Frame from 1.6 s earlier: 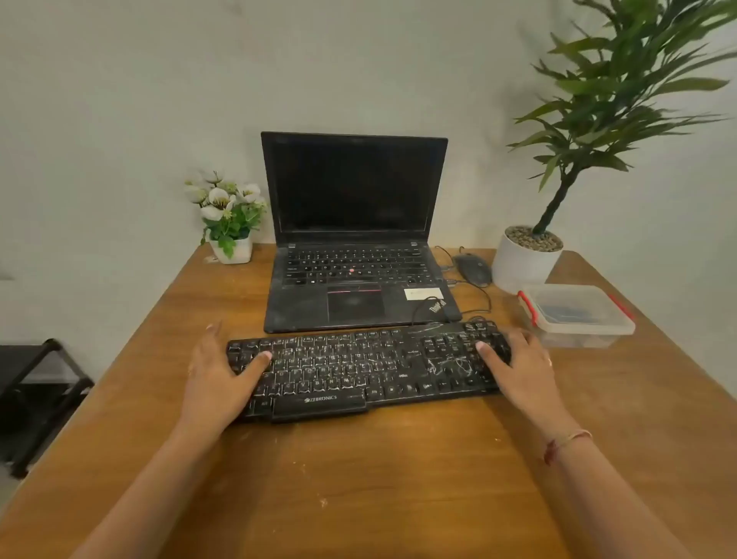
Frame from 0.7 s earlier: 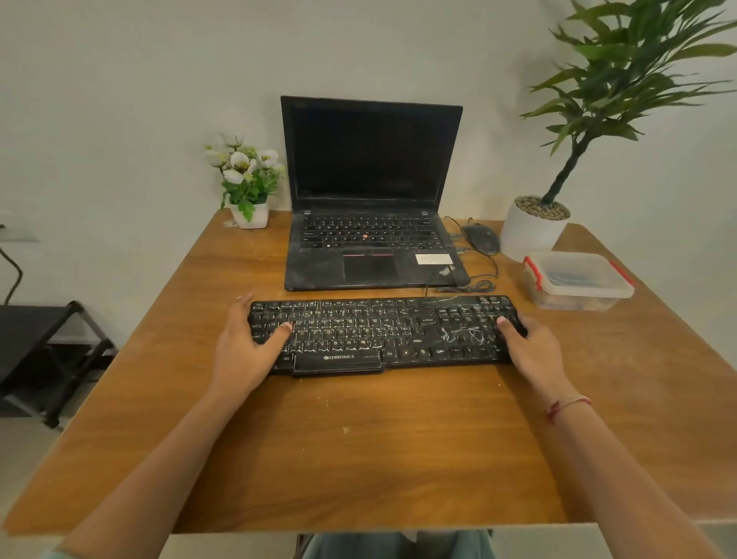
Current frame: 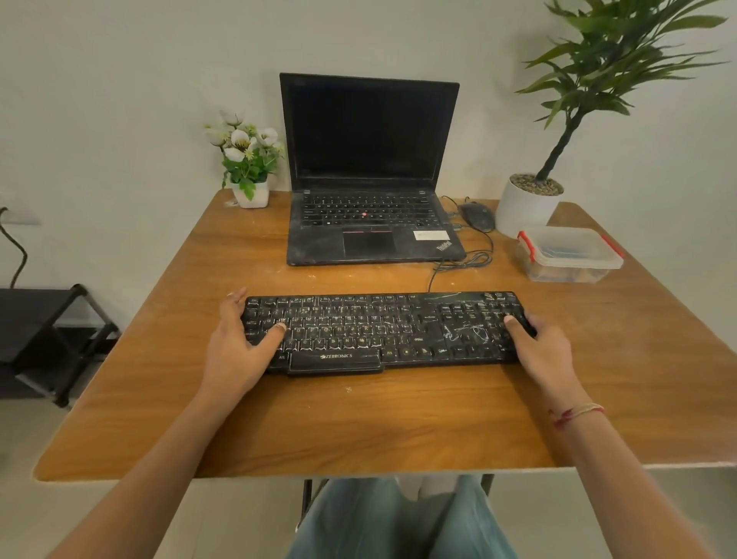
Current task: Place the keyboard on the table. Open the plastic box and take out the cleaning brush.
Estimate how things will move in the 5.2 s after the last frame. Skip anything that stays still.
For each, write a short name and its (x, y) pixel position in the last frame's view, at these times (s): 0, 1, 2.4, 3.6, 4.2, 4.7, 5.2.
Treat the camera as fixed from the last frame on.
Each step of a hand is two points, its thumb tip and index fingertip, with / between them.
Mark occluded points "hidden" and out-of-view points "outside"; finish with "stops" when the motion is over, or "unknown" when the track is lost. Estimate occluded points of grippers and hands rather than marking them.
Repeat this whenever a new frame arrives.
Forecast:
clear plastic box with red latches: (569, 262) (569, 262) (578, 274) (594, 294) (591, 295) (589, 295) (597, 292)
translucent plastic lid: (571, 247) (571, 247) (579, 259) (595, 279) (592, 279) (591, 279) (603, 276)
left hand: (284, 324)/(246, 288) (449, 334)/(433, 280) (564, 270)/(551, 250) (563, 277)/(558, 270) (545, 283)/(545, 271) (551, 309)/(532, 256) (574, 327)/(541, 238)
right hand: (507, 315)/(517, 311) (540, 306)/(547, 291) (623, 256)/(615, 262) (652, 262)/(651, 254) (594, 272)/(595, 266) (596, 274)/(594, 267) (554, 276)/(562, 271)

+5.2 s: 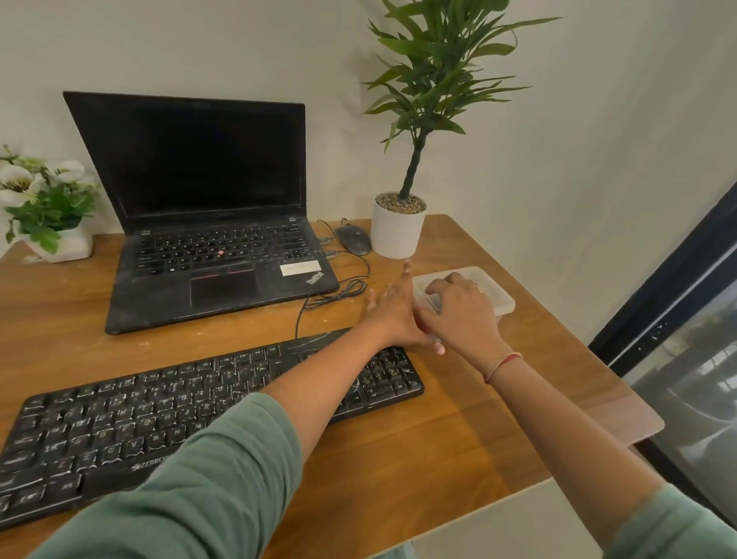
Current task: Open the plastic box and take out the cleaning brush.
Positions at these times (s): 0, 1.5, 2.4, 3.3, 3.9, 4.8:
translucent plastic lid: (463, 293) (465, 289) (531, 323) (485, 362) stops
left hand: (446, 349)/(406, 260) (442, 334)/(404, 251) (447, 340)/(408, 260) (445, 331)/(406, 250) (337, 382)/(280, 281) (280, 382)/(257, 307)
right hand: (420, 299)/(429, 291) (426, 296)/(431, 296) (572, 317)/(565, 321) (533, 338)/(527, 343) (465, 341)/(462, 335) (452, 292)/(432, 280)

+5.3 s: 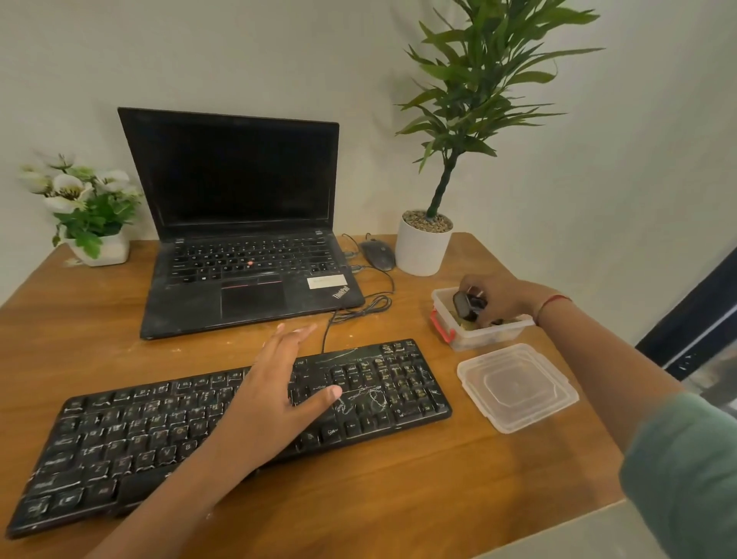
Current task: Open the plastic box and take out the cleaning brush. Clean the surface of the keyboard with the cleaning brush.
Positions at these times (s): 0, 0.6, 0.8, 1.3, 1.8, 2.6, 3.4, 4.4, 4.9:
black cleaning brush: (472, 305) (424, 318) (348, 393) (262, 477) (234, 454) (254, 459) (253, 494) (125, 449) (89, 412)
left hand: (343, 394)/(317, 318) (298, 440)/(280, 365) (306, 487)/(282, 400) (270, 536)/(251, 455) (248, 514)/(229, 428) (285, 500)/(274, 442) (219, 485)/(243, 462) (86, 489)/(89, 450) (55, 448)/(59, 414)
right hand: (477, 329)/(459, 299) (439, 305)/(439, 298) (358, 373)/(372, 377) (267, 440)/(289, 421) (257, 454)/(256, 416) (255, 451)/(246, 437) (249, 441)/(245, 474) (89, 469)/(148, 419) (64, 438)/(91, 394)

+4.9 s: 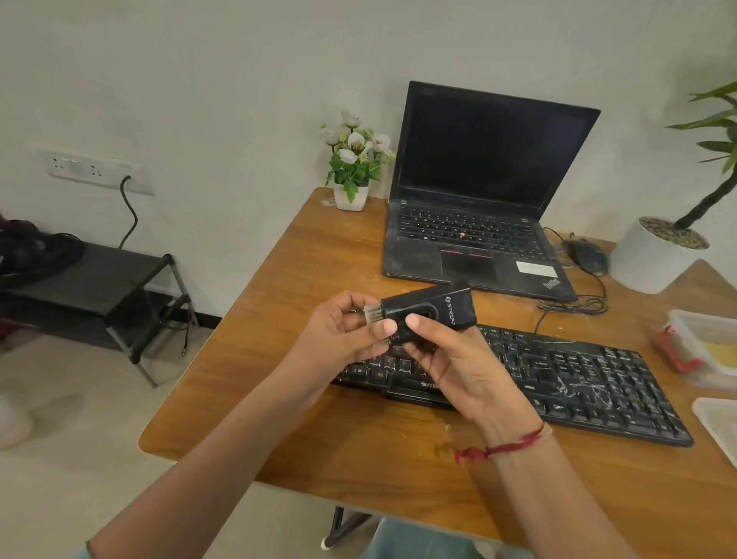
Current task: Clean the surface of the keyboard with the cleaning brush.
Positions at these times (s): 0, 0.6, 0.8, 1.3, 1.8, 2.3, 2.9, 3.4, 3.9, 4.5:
black cleaning brush: (424, 312) (411, 274) (403, 273) (400, 276) (374, 279) (375, 271) (380, 269) (362, 290) (413, 273) (380, 293)
left hand: (394, 330)/(385, 308) (346, 405)/(346, 285) (346, 401)/(350, 282) (348, 387)/(349, 279) (348, 385)/(352, 287) stops
right hand: (409, 325)/(408, 301) (388, 273)/(398, 261) (378, 274)/(389, 265) (376, 279)/(387, 270) (352, 288)/(370, 279) (356, 283)/(371, 274) (363, 285)/(377, 279) (347, 305)/(360, 293) (393, 287)/(404, 277) (364, 306)/(380, 289)

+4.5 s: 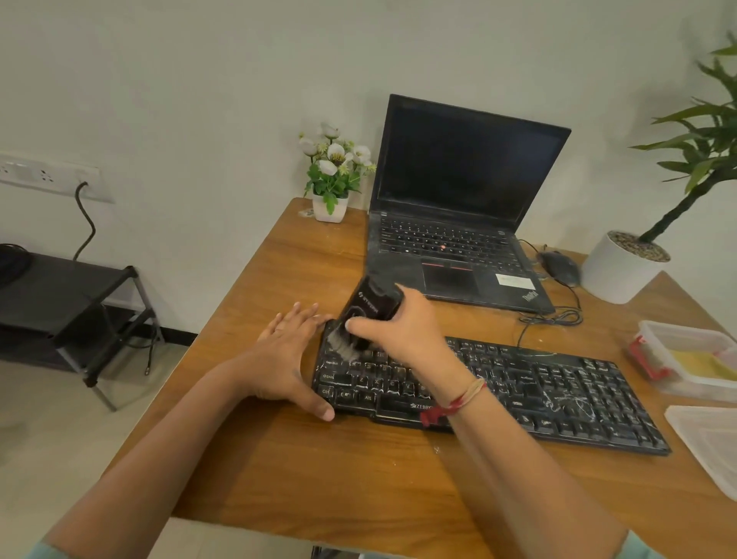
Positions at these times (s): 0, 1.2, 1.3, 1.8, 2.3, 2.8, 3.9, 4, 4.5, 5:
black cleaning brush: (367, 312) (426, 290) (413, 302) (430, 296) (416, 311) (425, 306) (433, 317) (466, 303) (471, 313) (449, 315)
right hand: (350, 326)/(367, 309) (406, 303)/(418, 298) (394, 314)/(407, 308) (410, 310)/(421, 295) (396, 324)/(410, 321) (404, 318)/(419, 311) (414, 325)/(430, 322) (442, 316)/(458, 317) (446, 323)/(464, 321) (429, 325)/(445, 310)

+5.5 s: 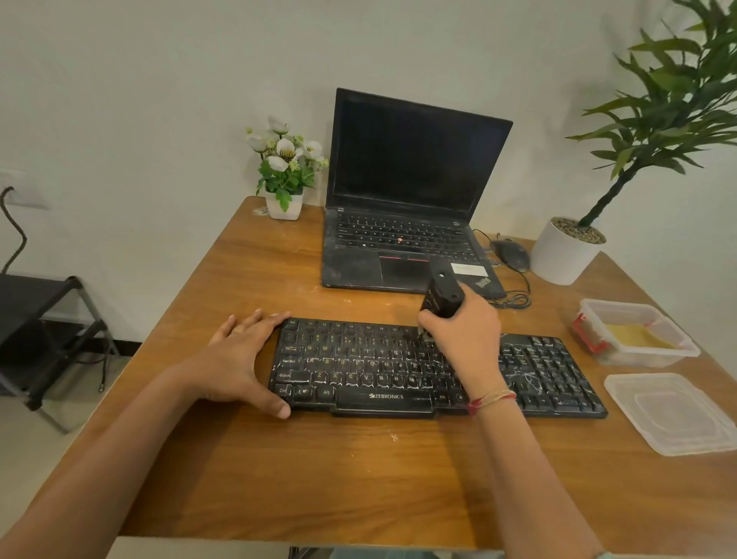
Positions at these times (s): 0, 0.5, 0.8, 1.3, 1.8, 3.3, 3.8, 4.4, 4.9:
black cleaning brush: (441, 296) (420, 310) (448, 304) (445, 306) (425, 310) (465, 308) (471, 309) (468, 315) (494, 307)
right hand: (418, 308)/(435, 307) (401, 321)/(414, 313) (426, 317)/(442, 321) (426, 314)/(438, 309) (406, 318)/(417, 311) (442, 325)/(458, 327) (451, 324)/(469, 325) (448, 327)/(462, 326) (473, 321)/(491, 324)

